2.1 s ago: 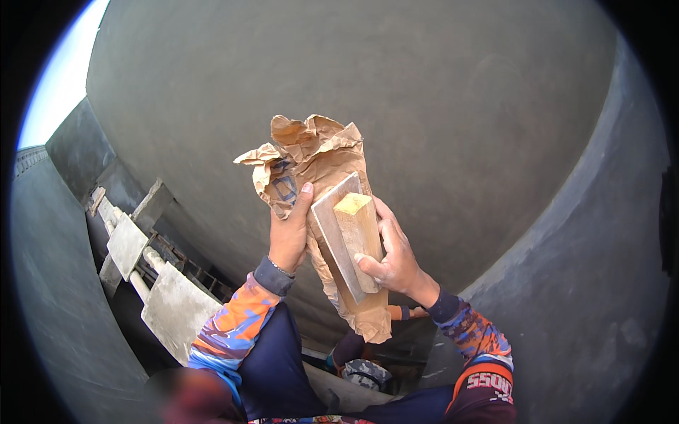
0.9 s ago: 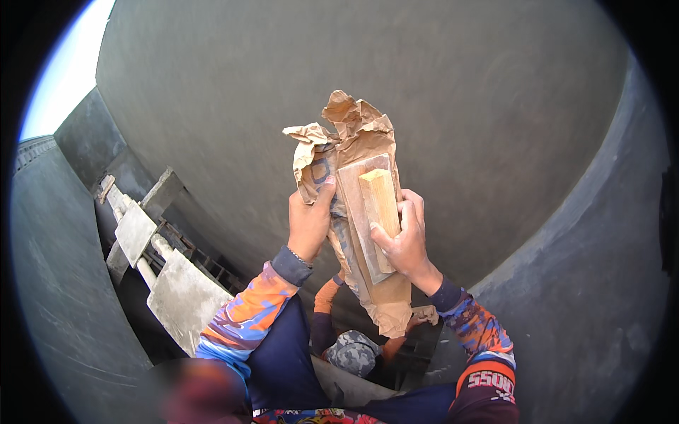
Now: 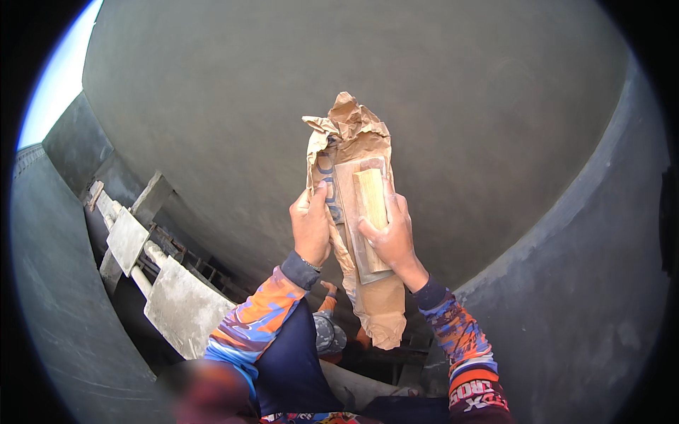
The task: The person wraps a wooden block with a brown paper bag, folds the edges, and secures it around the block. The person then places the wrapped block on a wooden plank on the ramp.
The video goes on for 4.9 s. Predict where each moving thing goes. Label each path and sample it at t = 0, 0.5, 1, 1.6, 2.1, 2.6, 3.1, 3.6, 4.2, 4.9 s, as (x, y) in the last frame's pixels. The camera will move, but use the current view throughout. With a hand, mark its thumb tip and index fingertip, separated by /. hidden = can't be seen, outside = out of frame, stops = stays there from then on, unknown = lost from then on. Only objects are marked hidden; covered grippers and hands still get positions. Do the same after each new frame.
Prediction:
brown paper cement bag: (346, 201) (349, 202) (336, 204) (338, 201) (327, 204) (326, 204) (316, 198) (310, 200) (347, 208) (409, 227)
wooden block (plastering float with handle): (367, 217) (357, 202) (358, 195) hidden hidden hidden hidden hidden hidden hidden
left hand: (322, 184)/(333, 184) (341, 181)/(339, 186) (327, 216)/(311, 179) (349, 217)/(334, 194) (337, 218)/(319, 199) (341, 222)/(324, 197) (331, 209)/(315, 192) (327, 214)/(314, 197) (350, 226)/(333, 201) (365, 306)/(338, 255)
right hand: (363, 221)/(387, 177) (343, 223)/(367, 183) (337, 227)/(363, 192) (348, 231)/(355, 197) (330, 232)/(334, 208) (341, 228)/(335, 222) (335, 244)/(369, 197) (300, 242)/(339, 198) (339, 225)/(359, 201) (423, 236)/(398, 205)

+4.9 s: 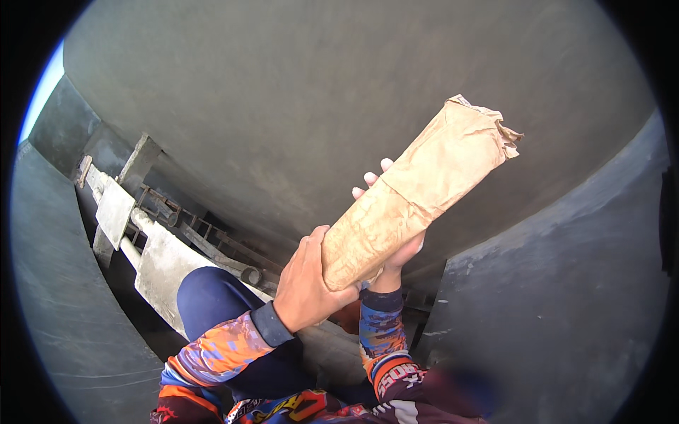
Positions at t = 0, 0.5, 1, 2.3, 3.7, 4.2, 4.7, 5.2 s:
brown paper cement bag: (416, 193) (404, 196) (403, 195) (325, 225) (320, 214) (318, 225) (312, 206) (320, 201)
left hand: (357, 287)/(325, 225) (353, 281)/(315, 220) (354, 286)/(322, 221) (307, 99)/(305, 104) (291, 106)/(303, 112) (293, 109)/(303, 115) (298, 129)/(302, 127) (296, 118)/(313, 113)
right hand: (433, 206)/(401, 164) (429, 211)/(406, 161) (428, 213)/(394, 164) (343, 226)/(289, 237) (350, 239)/(298, 242) (333, 231)/(289, 238) (328, 227)/(313, 213) (341, 236)/(318, 229)

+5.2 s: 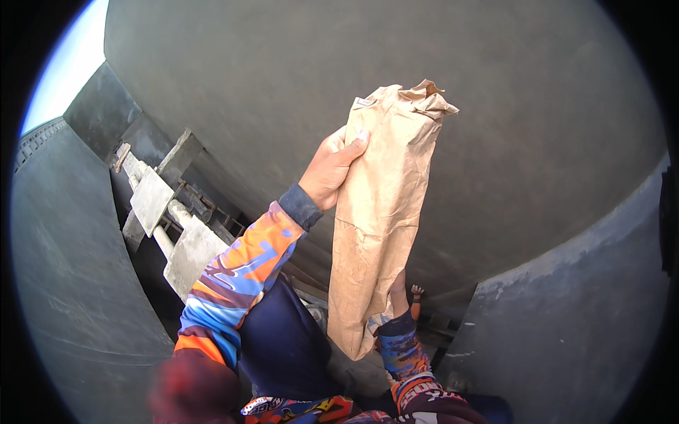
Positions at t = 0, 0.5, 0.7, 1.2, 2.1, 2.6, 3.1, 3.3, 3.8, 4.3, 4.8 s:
brown paper cement bag: (379, 212) (402, 224) (397, 216) (379, 196) (358, 208) (364, 225) (354, 224) (338, 226) (306, 211) (163, 251) (138, 282)
wooden block (plastering float with handle): hidden hidden hidden (410, 203) (417, 246) (426, 264) (421, 244) (402, 234) (364, 228) (339, 265) (259, 332)
left hand: (369, 128)/(381, 126) (394, 142)/(395, 136) (389, 136)/(369, 122) (354, 210)/(352, 180) (300, 230)/(306, 226) (297, 239)/(304, 235) (295, 263)/(297, 254) (272, 250)/(258, 235) (315, 231)/(321, 225) (137, 239)/(139, 231) (126, 279)/(127, 273)
right hand: (391, 249)/(369, 240) (396, 249)/(372, 236) (409, 234)/(393, 219) (393, 208)/(418, 205) (424, 239)/(408, 224) (408, 251)/(384, 236) (419, 244)/(401, 229) (408, 238)/(397, 221) (369, 233)/(365, 213) (345, 252)/(323, 257) (252, 323)/(255, 321)

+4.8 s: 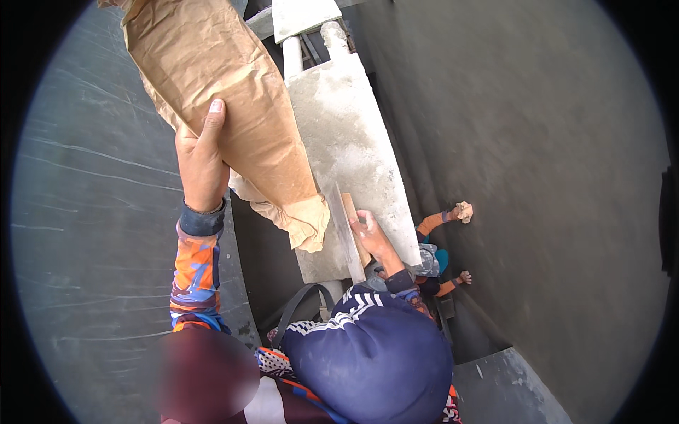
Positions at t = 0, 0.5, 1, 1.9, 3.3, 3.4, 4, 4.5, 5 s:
brown paper cement bag: (239, 111) (319, 105) (515, 136) (477, 140) (405, 175) (395, 173) (380, 171) (381, 176) (389, 178)
left hand: (214, 101)/(223, 88) (304, 105)/(319, 86) (470, 189)/(488, 149) (380, 104)/(388, 57) (322, 205)/(348, 192) (322, 215)/(346, 201) (322, 231)/(345, 214) (318, 231)/(329, 203) (331, 190)/(334, 190)
right hand: (352, 219)/(354, 215) (374, 210)/(379, 205) (516, 199)/(455, 135) (511, 243)/(514, 199) (409, 286)/(395, 272) (411, 292)/(399, 270) (389, 205)/(394, 194) (401, 197)/(399, 190) (402, 198)/(401, 190)

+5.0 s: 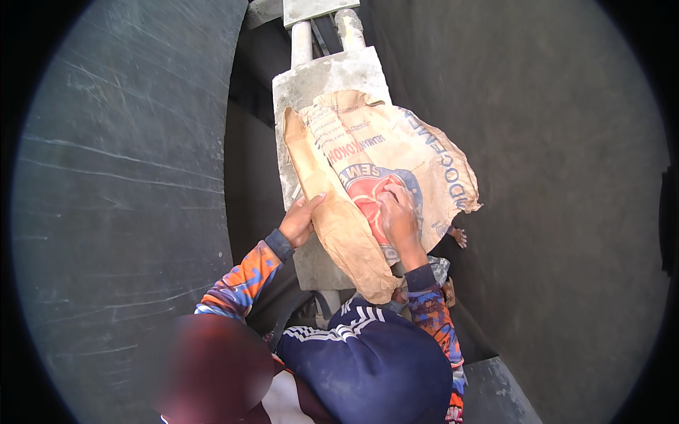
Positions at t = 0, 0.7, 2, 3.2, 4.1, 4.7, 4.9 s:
brown paper cement bag: (371, 185) (370, 191) (393, 179) (392, 171) (382, 167) (378, 169) (387, 167)
left hand: (319, 192)/(321, 191) (312, 201)/(318, 184) (367, 220)/(372, 196) (345, 200)/(345, 188) (344, 196)/(344, 196) (339, 196)/(344, 179) (341, 196)/(341, 188)
right hand: (381, 204)/(381, 198) (489, 192)/(499, 180) (426, 213)/(419, 201) (431, 194)/(431, 180) (425, 201)/(426, 195) (437, 195)/(433, 196) (440, 192)/(435, 190)

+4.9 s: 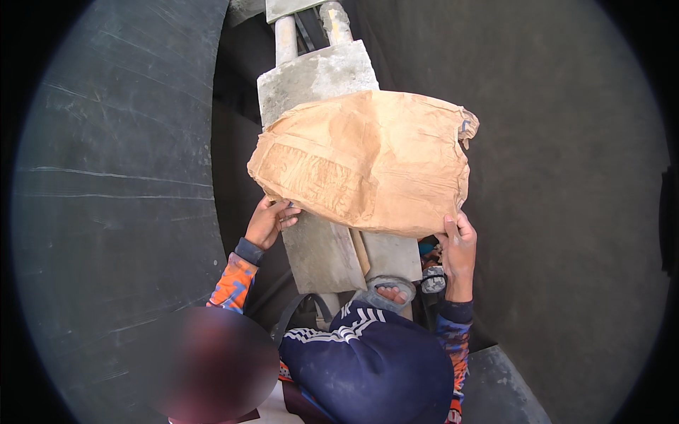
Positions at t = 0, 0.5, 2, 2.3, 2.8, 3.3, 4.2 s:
brown paper cement bag: (366, 163) (364, 182) (373, 174) (361, 182) (339, 191) (399, 200) (404, 207)
left hand: (287, 205)/(291, 192) (266, 177)/(281, 153) (248, 177)/(267, 164) (261, 153)/(279, 142) (249, 160)/(280, 142) (347, 271)/(322, 258) (338, 249)/(324, 242)
right hand: (449, 213)/(440, 208) (482, 193)/(466, 199) (435, 265)/(436, 264) (406, 291)/(407, 281) (404, 259)/(400, 241) (430, 265)/(435, 242) (417, 277)/(431, 256)

